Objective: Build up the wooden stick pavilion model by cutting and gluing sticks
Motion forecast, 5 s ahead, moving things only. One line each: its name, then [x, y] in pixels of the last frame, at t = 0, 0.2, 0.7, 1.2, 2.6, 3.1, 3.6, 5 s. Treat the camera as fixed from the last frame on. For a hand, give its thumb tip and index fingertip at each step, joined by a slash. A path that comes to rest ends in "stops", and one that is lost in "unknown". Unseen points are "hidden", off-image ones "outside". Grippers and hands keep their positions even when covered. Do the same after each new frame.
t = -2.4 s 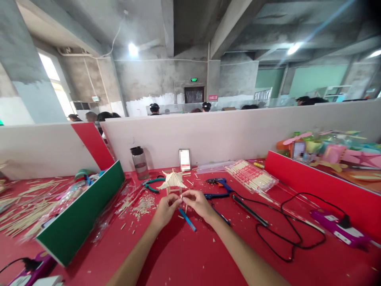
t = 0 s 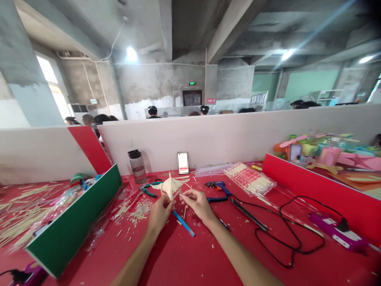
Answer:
left hand: [175, 201]/[170, 205] [175, 202]/[170, 205] [180, 204]/[177, 205] stops

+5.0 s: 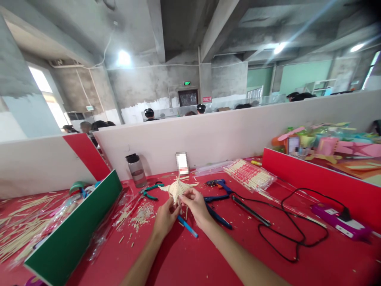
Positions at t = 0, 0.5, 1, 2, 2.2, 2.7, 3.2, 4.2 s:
left hand: [181, 205]/[178, 207] [181, 205]/[179, 206] [181, 205]/[179, 206] [180, 205]/[178, 208] [180, 206]/[178, 208] [167, 205]/[171, 196] [173, 207]/[181, 194] [171, 208]/[183, 194]

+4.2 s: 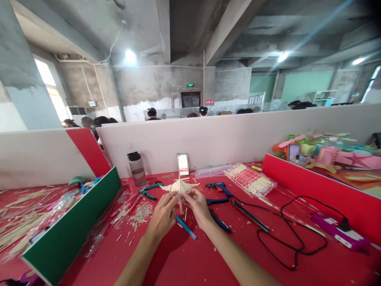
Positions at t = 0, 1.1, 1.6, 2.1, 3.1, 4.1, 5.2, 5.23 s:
left hand: [171, 208]/[183, 195] [171, 208]/[183, 195] [172, 208]/[183, 195] [171, 206]/[177, 194] [169, 207]/[177, 198] [175, 206]/[178, 203] [176, 204]/[175, 204] [175, 203]/[173, 203]

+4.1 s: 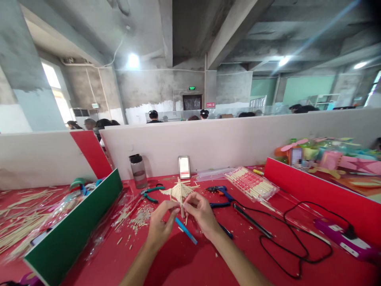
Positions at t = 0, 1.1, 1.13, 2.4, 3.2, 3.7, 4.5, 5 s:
blue hot glue gun: [221, 190] [221, 190] [221, 190] [224, 182] [230, 173] [211, 191] [205, 197] [205, 197]
short wooden stick piece: [181, 207] [180, 205] [180, 205] [171, 199] [173, 201] [175, 202] [176, 205] [177, 206]
left hand: [176, 209]/[179, 207] [177, 207]/[176, 207] [176, 206]/[175, 206] [172, 201]/[170, 201] [174, 202]/[171, 203] [175, 204]/[173, 206] [178, 207]/[175, 208] [179, 207]/[176, 208]
right hand: [184, 203]/[188, 203] [188, 203]/[190, 202] [190, 199]/[192, 200] [231, 189]/[230, 186] [227, 182]/[229, 180] [207, 193]/[206, 200] [200, 198]/[207, 203] [199, 199]/[207, 204]

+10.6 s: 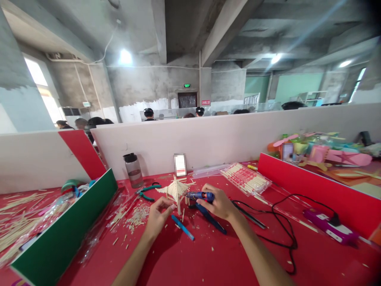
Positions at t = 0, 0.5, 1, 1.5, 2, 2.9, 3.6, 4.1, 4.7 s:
blue hot glue gun: [204, 197] [204, 195] [204, 196] [203, 196] [202, 196] [206, 196] [199, 214] [195, 216] [194, 215]
short wooden stick piece: [174, 205] [174, 204] [174, 205] [174, 204] [174, 204] [174, 216] hidden hidden hidden
left hand: [175, 205]/[172, 207] [176, 205]/[172, 207] [175, 205]/[172, 207] [176, 205]/[173, 207] [175, 205]/[172, 207] [175, 217]/[173, 218] [192, 225]/[191, 226] [191, 228]/[192, 230] [189, 227]/[192, 228]
right hand: [198, 200]/[205, 201] [197, 199]/[205, 201] [198, 199]/[205, 200] [196, 200]/[204, 202] [195, 201]/[203, 203] [203, 201]/[208, 204] [198, 227]/[202, 219] [193, 234]/[201, 220] [191, 232]/[193, 215]

